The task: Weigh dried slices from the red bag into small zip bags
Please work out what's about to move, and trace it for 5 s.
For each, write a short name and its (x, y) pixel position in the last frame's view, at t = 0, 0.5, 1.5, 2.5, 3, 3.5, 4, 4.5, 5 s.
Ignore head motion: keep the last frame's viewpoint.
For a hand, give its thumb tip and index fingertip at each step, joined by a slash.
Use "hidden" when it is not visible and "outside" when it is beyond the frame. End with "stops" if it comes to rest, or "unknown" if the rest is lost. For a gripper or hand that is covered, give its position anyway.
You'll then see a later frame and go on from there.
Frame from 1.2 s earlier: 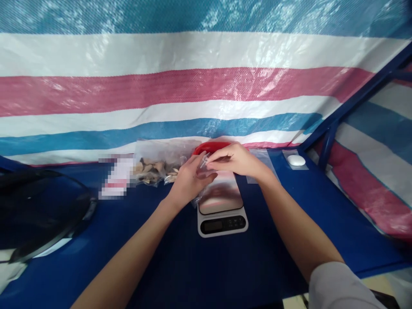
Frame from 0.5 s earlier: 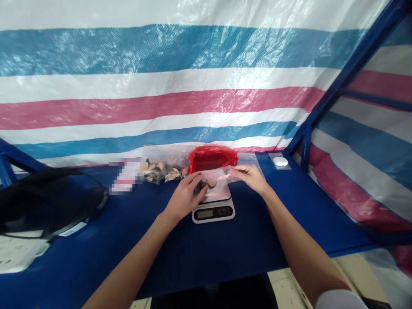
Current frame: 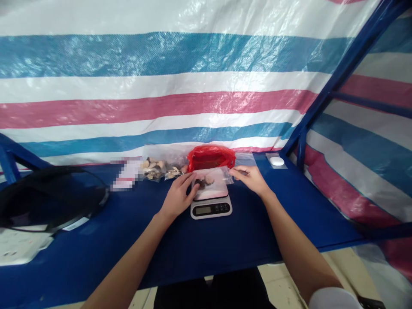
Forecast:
left hand: (197, 185)/(198, 175) (184, 196)/(184, 185) (186, 197)/(186, 184) (205, 184)/(208, 175) (208, 179)/(210, 172) (212, 158)/(214, 159) (211, 162)/(209, 164) (204, 160)/(204, 164) (201, 165)/(201, 167)
right hand: (231, 172)/(229, 173) (237, 187)/(235, 178) (237, 189)/(235, 178) (226, 172)/(226, 169) (224, 174)/(223, 171) (220, 163)/(215, 162) (219, 162)/(217, 158) (219, 162)/(217, 162) (218, 163)/(217, 166)

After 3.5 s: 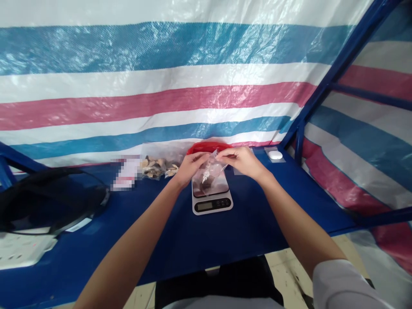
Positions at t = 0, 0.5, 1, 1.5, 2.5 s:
small clear zip bag of dried slices: (210, 173) (211, 177) (211, 176) (210, 181) (209, 182)
left hand: (212, 155)/(213, 155) (211, 160)/(208, 161) (204, 157)/(204, 161) (200, 162)/(200, 164) (198, 164)/(198, 167)

